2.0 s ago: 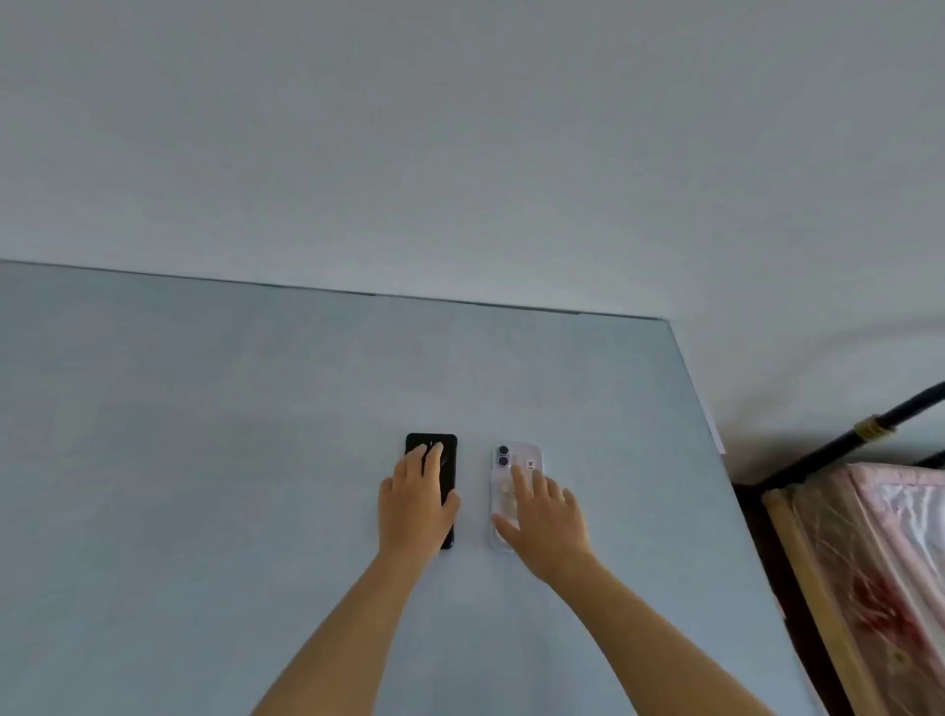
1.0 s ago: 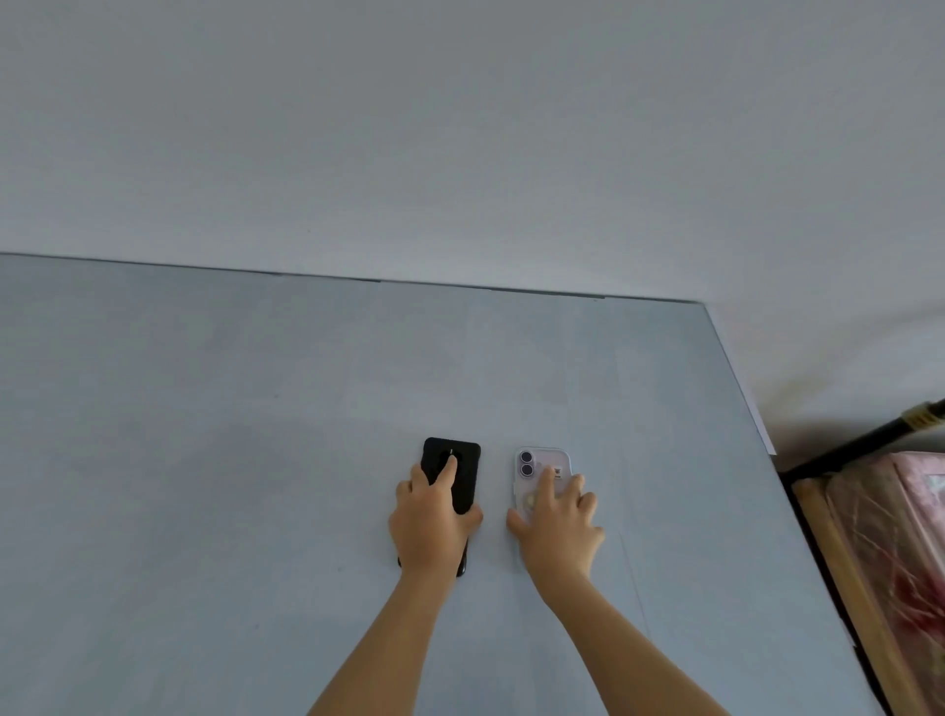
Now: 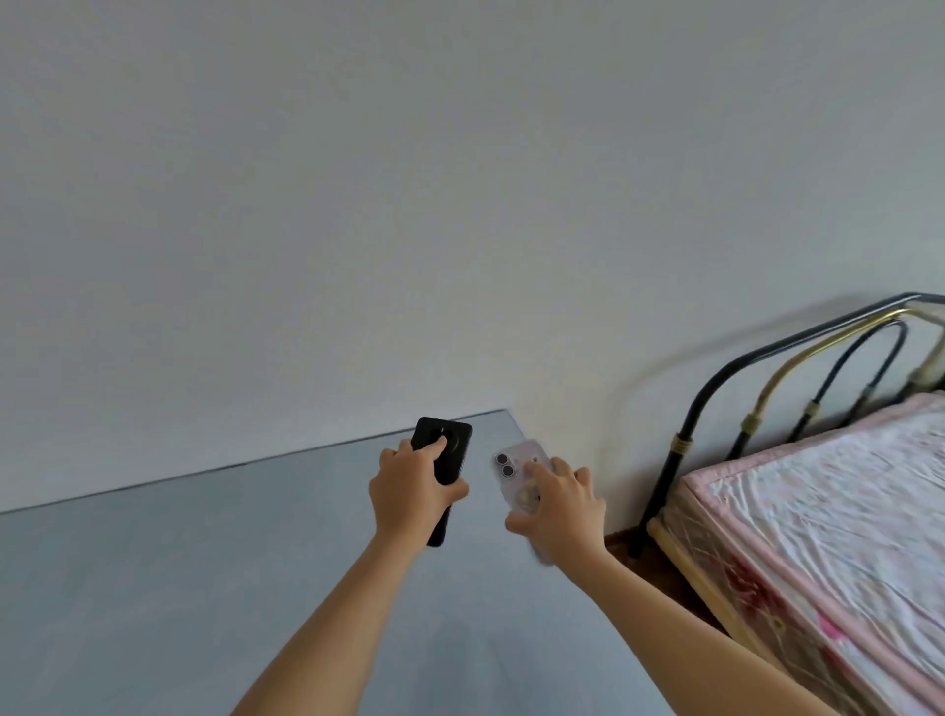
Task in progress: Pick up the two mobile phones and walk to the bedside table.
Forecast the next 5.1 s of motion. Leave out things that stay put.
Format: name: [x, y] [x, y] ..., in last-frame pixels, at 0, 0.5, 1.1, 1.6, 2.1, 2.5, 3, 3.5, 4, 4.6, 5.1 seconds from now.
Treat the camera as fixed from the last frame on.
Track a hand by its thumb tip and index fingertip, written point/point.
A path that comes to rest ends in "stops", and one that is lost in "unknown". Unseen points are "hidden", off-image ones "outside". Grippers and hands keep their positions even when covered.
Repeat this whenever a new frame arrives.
black phone: [434, 478] [581, 528] outside hidden hidden hidden hidden hidden hidden hidden hidden
lavender phone: [533, 499] [734, 618] hidden hidden hidden hidden hidden hidden hidden hidden hidden
left hand: [461, 479]/[444, 431] [615, 543]/[606, 474] unknown
right hand: [515, 511]/[526, 467] [696, 616]/[740, 562] unknown

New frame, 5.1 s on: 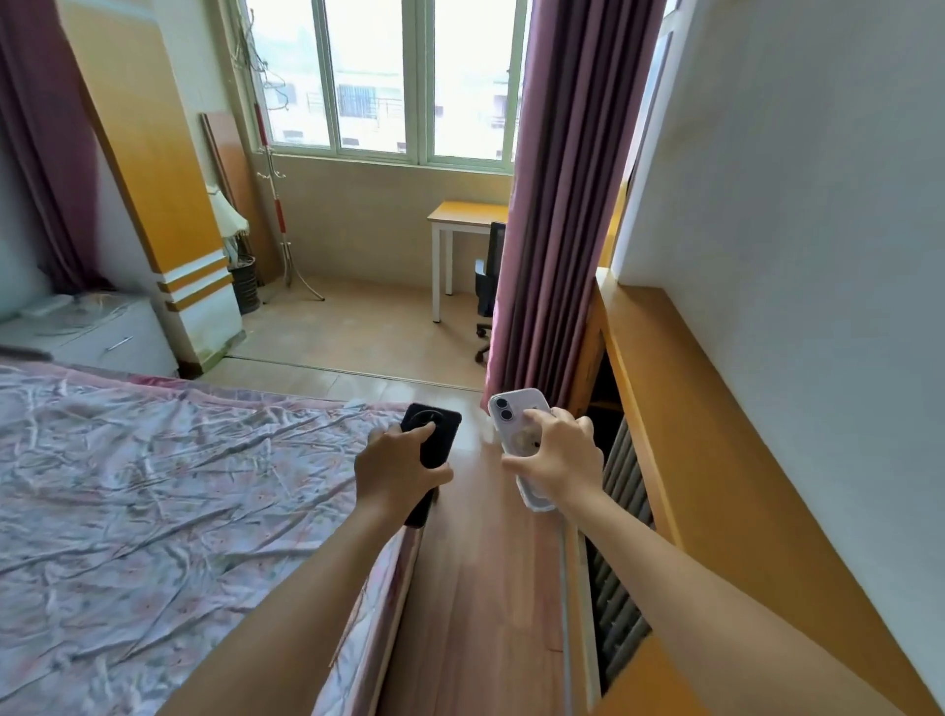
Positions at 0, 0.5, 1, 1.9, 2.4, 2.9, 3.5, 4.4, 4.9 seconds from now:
black phone: [422, 462] [458, 335] [449, 281] [391, 235] [327, 227] [255, 234] [169, 230] [47, 267] [6, 297]
lavender phone: [529, 449] [525, 325] [503, 270] [430, 223] [360, 215] [287, 216] [200, 214] [76, 240] [34, 279]
left hand: [449, 466]/[433, 416] [473, 337]/[467, 313] [462, 282]/[452, 265] [402, 235]/[388, 226] [334, 224]/[315, 218] [264, 233]/[242, 227] [175, 228]/[153, 223] [58, 264]/[34, 263] [14, 292]/outside
right hand: [499, 454]/[524, 411] [508, 328]/[524, 306] [490, 273]/[497, 261] [422, 229]/[423, 222] [355, 222]/[349, 215] [283, 224]/[274, 217] [195, 223]/[185, 216] [72, 248]/[64, 244] [29, 285]/[28, 281]

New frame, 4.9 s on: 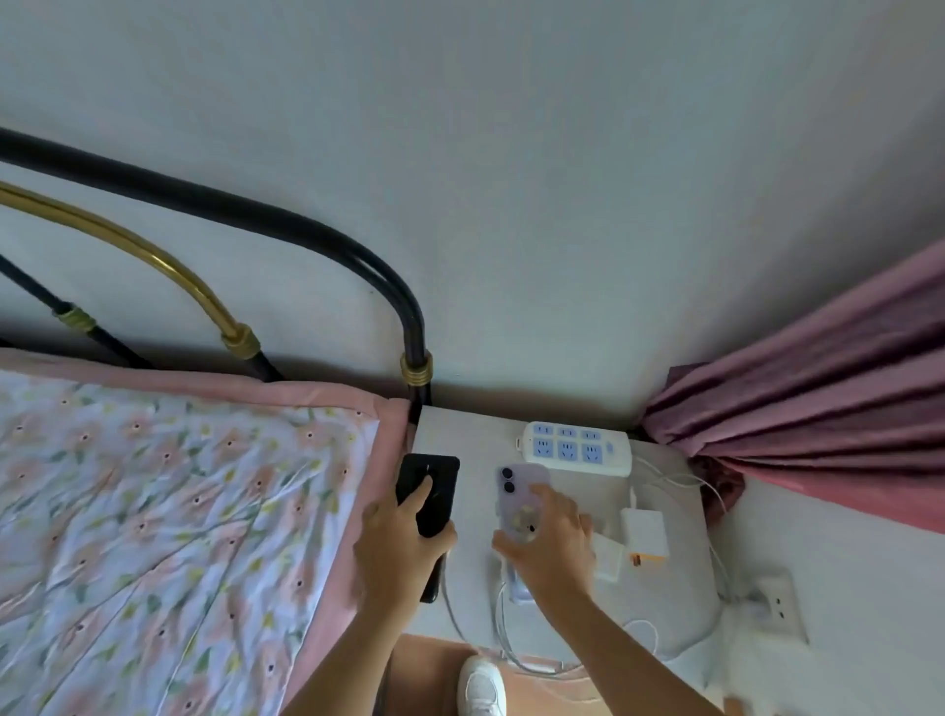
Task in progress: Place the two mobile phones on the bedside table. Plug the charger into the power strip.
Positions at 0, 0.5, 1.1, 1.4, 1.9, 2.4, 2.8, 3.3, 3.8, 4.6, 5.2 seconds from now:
black phone: [419, 524] [435, 478] stops
lavender phone: [524, 531] [497, 494] stops
small white charger: [605, 557] [605, 557] [605, 557] [605, 557] [602, 555] [576, 471] [567, 445] [552, 439] [532, 443] [547, 446] [547, 446]
large white and orange charger: [644, 534] [644, 534] [644, 534] [644, 534] [644, 534] [644, 534] [644, 534] [644, 534] [637, 533] [625, 531] [655, 467]
left hand: [451, 520]/[427, 471] [458, 483]/[441, 445] [460, 490]/[426, 446] [460, 495]/[450, 441] [541, 491]/[522, 444] [542, 460]/[532, 410] [544, 458]/[532, 414] [543, 457]/[531, 413] [542, 470]/[535, 416] [566, 464]/[560, 428] [563, 464]/[560, 430]
right hand: [500, 528]/[532, 487] [474, 491]/[508, 461] [466, 485]/[508, 457] [494, 494]/[507, 465] [623, 562]/[588, 525] [571, 476]/[582, 458] [564, 440]/[569, 425] [552, 437]/[565, 438] [545, 434]/[547, 433] [614, 555]/[620, 500] [665, 467]/[637, 450]

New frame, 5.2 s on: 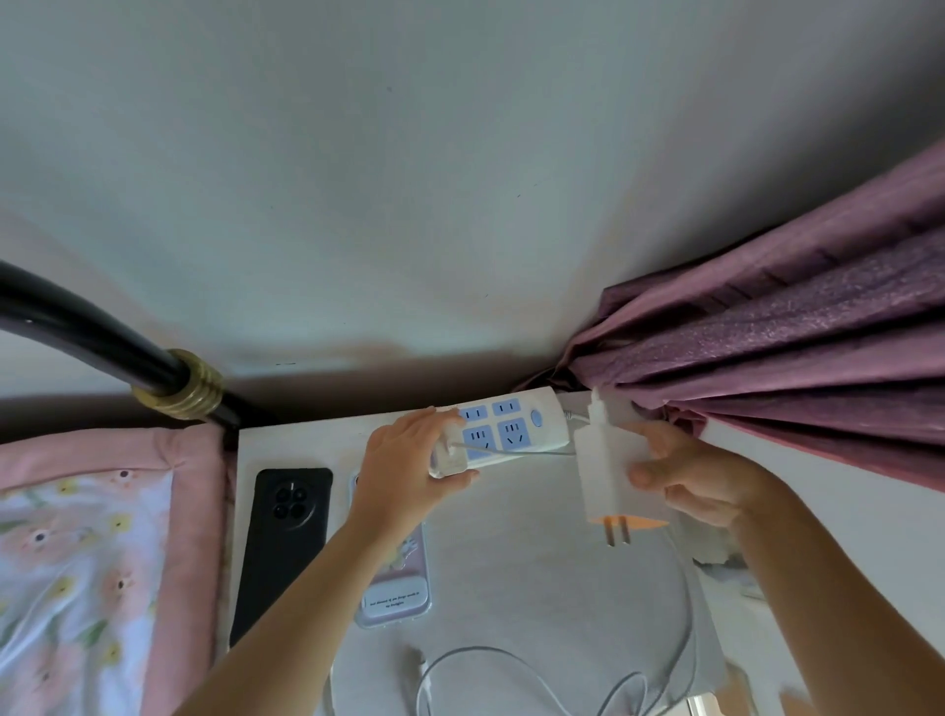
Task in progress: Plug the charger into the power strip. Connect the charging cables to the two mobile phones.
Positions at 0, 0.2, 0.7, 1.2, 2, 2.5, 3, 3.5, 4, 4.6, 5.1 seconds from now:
black phone: [281, 551] [281, 551] [281, 551] [281, 551] [281, 551] [281, 551] [281, 551] [279, 556] [301, 539] [302, 542] [290, 552]
large white and orange charger: [620, 475] [599, 415] [545, 402] [528, 408] [514, 404] stops
white charging cable: [331, 694] [331, 694] [331, 694] [331, 694] [331, 694] [331, 694] outside outside outside outside outside
left hand: [476, 473]/[462, 421] [474, 472]/[462, 423] [469, 478]/[457, 421] [467, 478]/[457, 426] [457, 481]/[443, 404] [354, 598]/[349, 572] [336, 661]/[306, 662] [302, 674]/[297, 675] [275, 692]/[272, 686] [293, 677]/[292, 672] [288, 674]/[286, 662]
right hand: [652, 502]/[584, 442] [619, 429]/[575, 392] [525, 406]/[548, 399] [514, 412]/[541, 419] [498, 417]/[523, 407] [506, 447]/[520, 462] [406, 547]/[394, 542] [242, 591]/[283, 494] [255, 572]/[259, 472] [259, 580]/[264, 476] [239, 582]/[273, 477]

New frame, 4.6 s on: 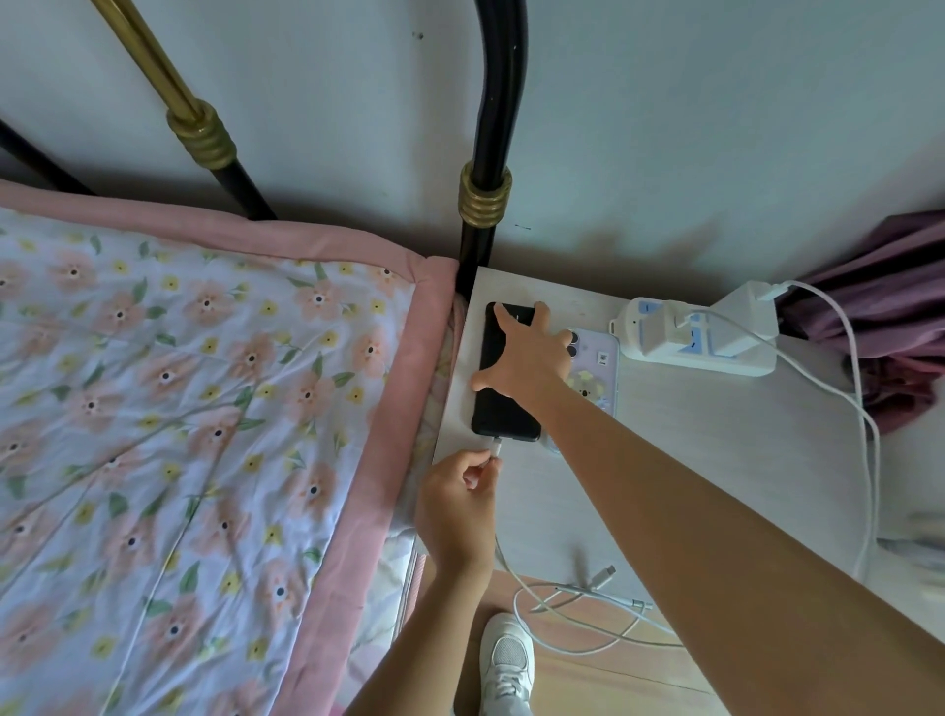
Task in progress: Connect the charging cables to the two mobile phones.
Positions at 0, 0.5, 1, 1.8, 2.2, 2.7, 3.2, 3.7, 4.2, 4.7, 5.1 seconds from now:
white charging cable: [502, 557] [509, 556] [510, 559] [510, 565] [511, 570] [516, 577] [521, 580] [504, 572] [493, 530] stops
white looped charging cable: [561, 602] [561, 602] [561, 602] [561, 602] [561, 602] [561, 602] [561, 602] [561, 602] [561, 602] [582, 593] [571, 614]
left hand: [493, 460]/[493, 456] [493, 454]/[493, 445] [499, 460]/[497, 452] [499, 464]/[501, 455] [502, 465]/[504, 461] [501, 460]/[508, 467] [506, 457]/[507, 460] [494, 465]/[490, 474] [642, 598]/[590, 560] [638, 557]/[605, 565] [577, 484]/[587, 494]
right hand: [477, 382]/[498, 304] [470, 372]/[505, 307] [475, 369]/[507, 306] [477, 373]/[510, 310] [476, 377]/[507, 314] [476, 377]/[507, 315] [478, 381]/[511, 314] [507, 380]/[514, 324] [536, 373]/[535, 327] [540, 395]/[612, 327] [546, 405]/[609, 323]

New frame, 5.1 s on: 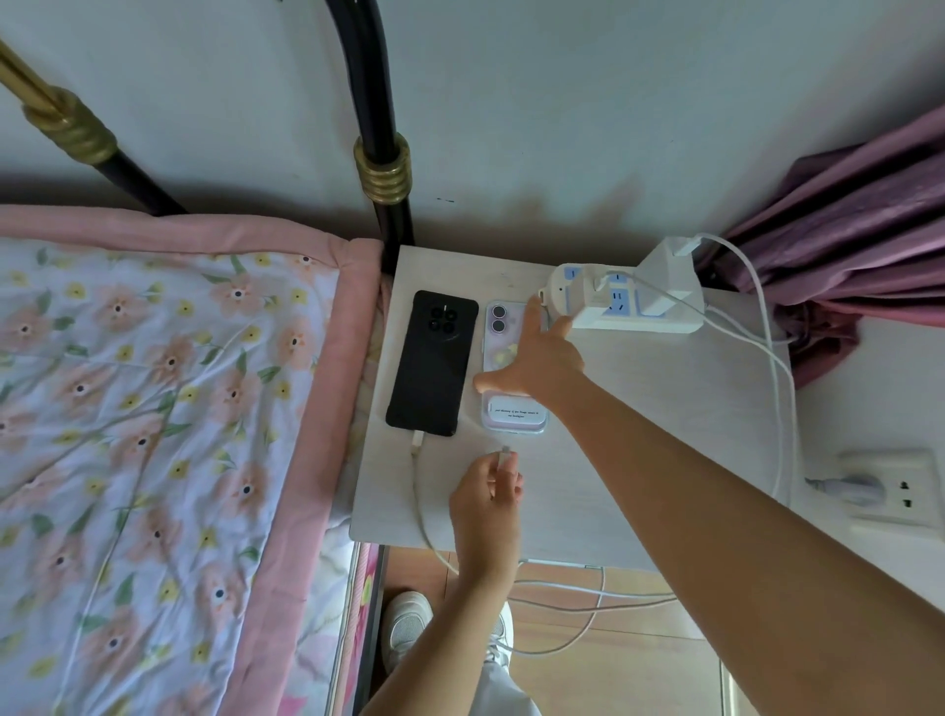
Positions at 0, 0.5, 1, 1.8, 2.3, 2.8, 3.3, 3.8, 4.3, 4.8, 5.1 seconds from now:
white looped charging cable: [529, 582] [529, 578] [528, 576] [525, 573] [519, 573] [519, 569] [519, 571] [517, 572] [528, 569] [520, 574] [512, 571]
left hand: [507, 457]/[519, 466] [515, 441]/[528, 465] [512, 439]/[524, 474] [510, 440]/[523, 460] [505, 435]/[521, 462] [515, 416]/[531, 444] [509, 409]/[524, 436] [513, 414]/[528, 436] [518, 397]/[532, 424] [513, 410]/[525, 435] [501, 428]/[515, 453]
right hand: [477, 381]/[536, 292] [471, 368]/[532, 297] [470, 375]/[527, 302] [471, 377]/[538, 302] [471, 372]/[538, 304] [472, 362]/[526, 330] [469, 355]/[506, 359] [466, 357]/[503, 359] [466, 346]/[510, 356] [465, 360]/[512, 361] [458, 372]/[524, 321]

